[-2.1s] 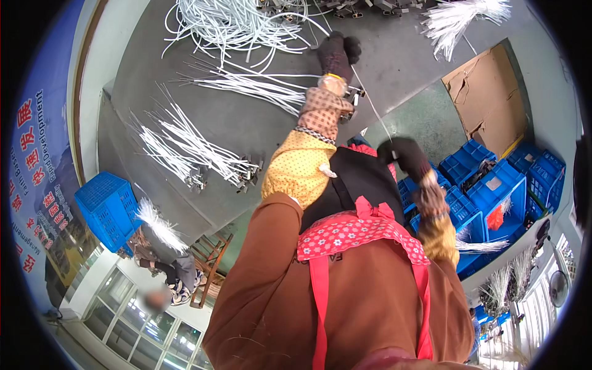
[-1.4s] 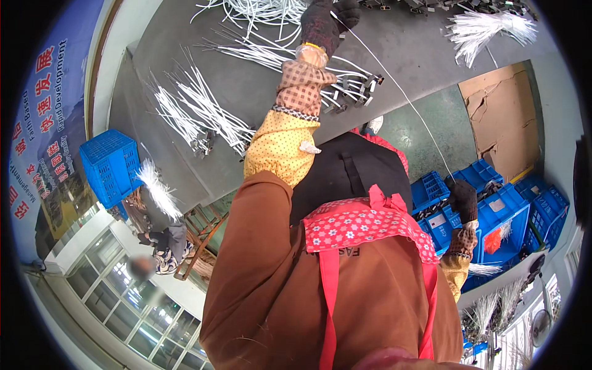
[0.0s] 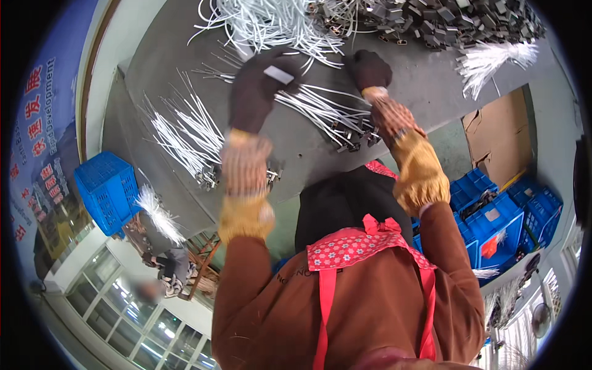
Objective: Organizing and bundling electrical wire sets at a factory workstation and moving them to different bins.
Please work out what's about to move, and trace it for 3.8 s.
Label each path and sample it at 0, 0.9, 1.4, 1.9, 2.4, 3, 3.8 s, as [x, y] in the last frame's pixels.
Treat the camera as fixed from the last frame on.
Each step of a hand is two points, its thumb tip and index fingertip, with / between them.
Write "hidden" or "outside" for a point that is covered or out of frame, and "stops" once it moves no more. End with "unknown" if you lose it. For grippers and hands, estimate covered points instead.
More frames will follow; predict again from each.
thin wire with metal connector: [354, 39] [411, 142] [418, 133] [385, 144] [363, 139] [314, 97] hidden
white sleeve tube: [246, 51] [342, 59] [349, 60] [284, 65] [238, 73] [297, 89] hidden
left hand: [271, 61]/[284, 47] [334, 40]/[345, 42] [342, 41]/[356, 46] [309, 65]/[324, 70] [256, 67]/[269, 67] [375, 138]/[376, 130] [265, 13]/[274, 20]
right hand: [349, 58]/[356, 57] [443, 222]/[442, 218] [444, 222]/[447, 220] [431, 216]/[429, 215] [434, 207]/[432, 208] [372, 118]/[369, 105] [370, 124]/[377, 108]

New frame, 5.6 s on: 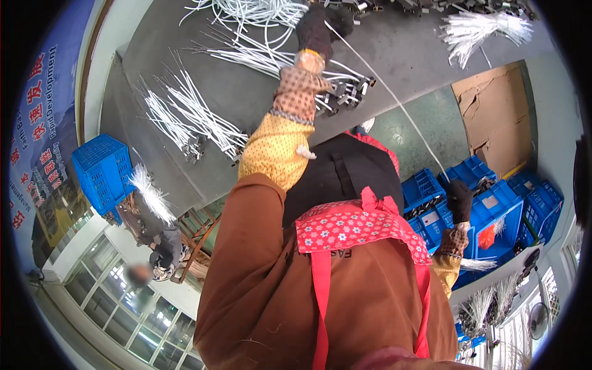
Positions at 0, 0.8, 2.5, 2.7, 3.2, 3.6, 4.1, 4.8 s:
thin wire with metal connector: hidden hidden [409, 103] [409, 95] [365, 59] [286, 73] hidden hidden
white sleeve tube: hidden hidden [359, 23] [345, 18] [353, 41] [277, 70] hidden hidden
left hand: [315, 12]/[326, 9] [292, 22]/[285, 18] [355, 15]/[365, 18] [336, 4]/[350, 7] [400, 117]/[396, 108] [329, 89]/[321, 78] outside/[280, 5] [326, 39]/[332, 50]
right hand: [450, 191]/[451, 188] [334, 91]/[343, 77] [433, 202]/[435, 201] [443, 193]/[445, 194] [407, 154]/[405, 153] [344, 92]/[345, 89] [353, 81]/[364, 68] [363, 28]/[359, 35]

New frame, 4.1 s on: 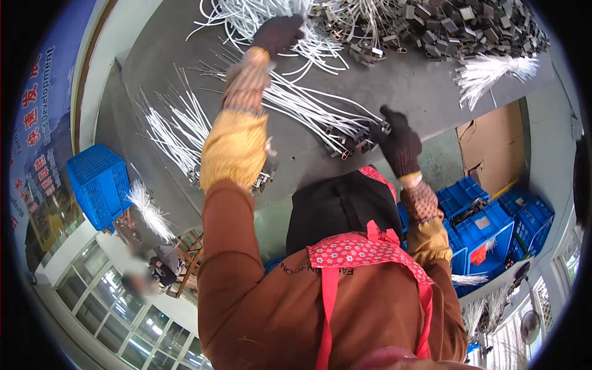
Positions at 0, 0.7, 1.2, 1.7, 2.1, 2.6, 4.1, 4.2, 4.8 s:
thin wire with metal connector: hidden [395, 53] [404, 126] [423, 142] [374, 128] hidden hidden hidden hidden
white sleeve tube: hidden [319, 73] [373, 63] [369, 52] [346, 97] hidden hidden hidden hidden
thin wire with metal connector: hidden hidden hidden hidden hidden [387, 47] [393, 50] [391, 50] [420, 145]
white sleeve tube: hidden hidden hidden hidden hidden hidden [258, 50] [282, 63] [371, 66]
left hand: [305, 18]/[305, 33] [355, 82]/[359, 95] [380, 47]/[388, 51] [360, 32]/[371, 38] [382, 126]/[389, 131] [312, 57]/[305, 54] [322, 92]/[330, 91] [351, 78]/[354, 76] [366, 48]/[375, 53]
right hand: [374, 126]/[385, 112] [390, 73]/[384, 78] [417, 196]/[421, 201] [436, 219]/[437, 221] [416, 186]/[413, 191] [354, 127]/[362, 113] [382, 69]/[384, 67] [383, 75]/[381, 73] [439, 229]/[437, 221]

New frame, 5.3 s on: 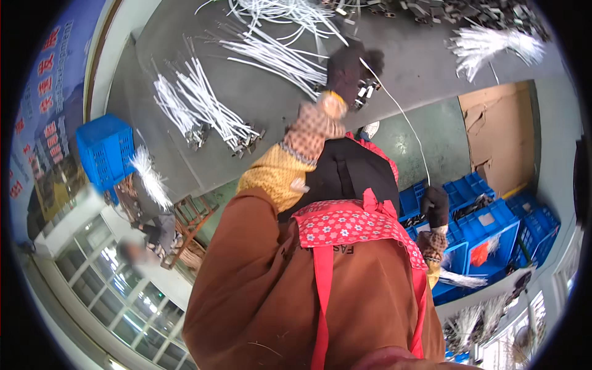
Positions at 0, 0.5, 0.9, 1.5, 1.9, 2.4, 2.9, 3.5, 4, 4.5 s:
thin wire with metal connector: [401, 109] [305, 76] [302, 81] [278, 71] [267, 71] hidden hidden hidden hidden hidden
white sleeve tube: [340, 36] [248, 50] [258, 60] [275, 68] [264, 69] hidden hidden hidden hidden hidden
bunch of white-sleeved wires with connectors: [282, 61] [282, 61] [282, 61] [282, 61] [282, 61] [282, 61] [269, 59] [219, 88] [195, 85] [195, 85]
left hand: [362, 46]/[369, 50] [289, 55]/[299, 52] [289, 62]/[305, 61] [314, 83]/[316, 73] [293, 69]/[306, 83] [287, 80]/[301, 84] [301, 71]/[292, 82] [210, 79]/[208, 71] [315, 165]/[310, 166] [337, 199]/[337, 198]
right hand: [430, 187]/[423, 187] [358, 109]/[346, 96] [357, 108]/[345, 96] [326, 82]/[320, 73] [302, 75]/[296, 71] [298, 77]/[299, 65] [308, 82]/[310, 72] [227, 72]/[229, 63] [312, 101]/[310, 97] [348, 143]/[346, 144]

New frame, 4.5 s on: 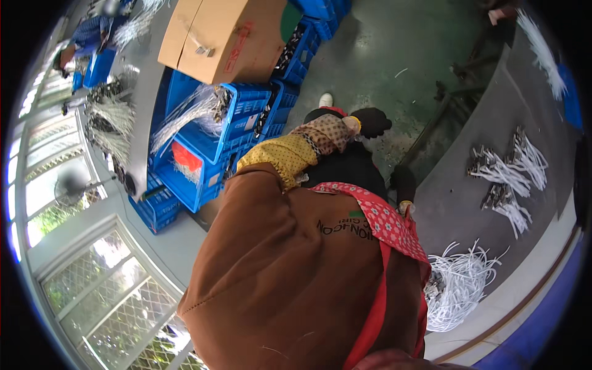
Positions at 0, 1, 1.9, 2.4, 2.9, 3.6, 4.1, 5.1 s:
wire bundle with pink tag: hidden hidden hidden hidden outside outside [363, 55] [338, 121]
left hand: [384, 133]/[383, 130] [290, 64]/[283, 64] [300, 98]/[290, 99] [291, 122]/[283, 121] [304, 103]/[296, 97] [307, 100]/[305, 100] [272, 119]/[270, 124] [243, 109]/[240, 107]
right hand: [394, 174]/[395, 171] outside unknown

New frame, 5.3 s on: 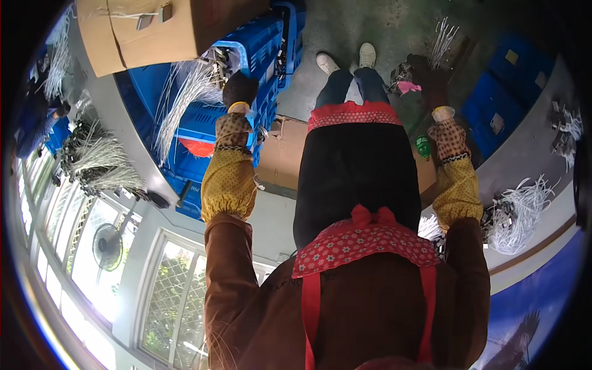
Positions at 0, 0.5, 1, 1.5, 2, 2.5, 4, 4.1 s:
wire bundle with pink tag: [424, 72] [432, 76] [417, 75] [385, 74] [317, 35] [312, 11] [311, 3] [311, 3]
left hand: [255, 76]/[243, 76] [239, 89]/[227, 91] [223, 104]/[220, 97] [220, 105]/[217, 96] [220, 111]/[210, 96] [233, 108]/[229, 100] [267, 81]/[246, 80] [267, 81]/[245, 78]
right hand: [411, 62]/[413, 72] [426, 84]/[426, 60] [408, 75]/[409, 69] [371, 67]/[374, 58] [296, 36]/[301, 35] [306, 35]/[313, 35] [406, 99]/[403, 97] [411, 100]/[407, 98]

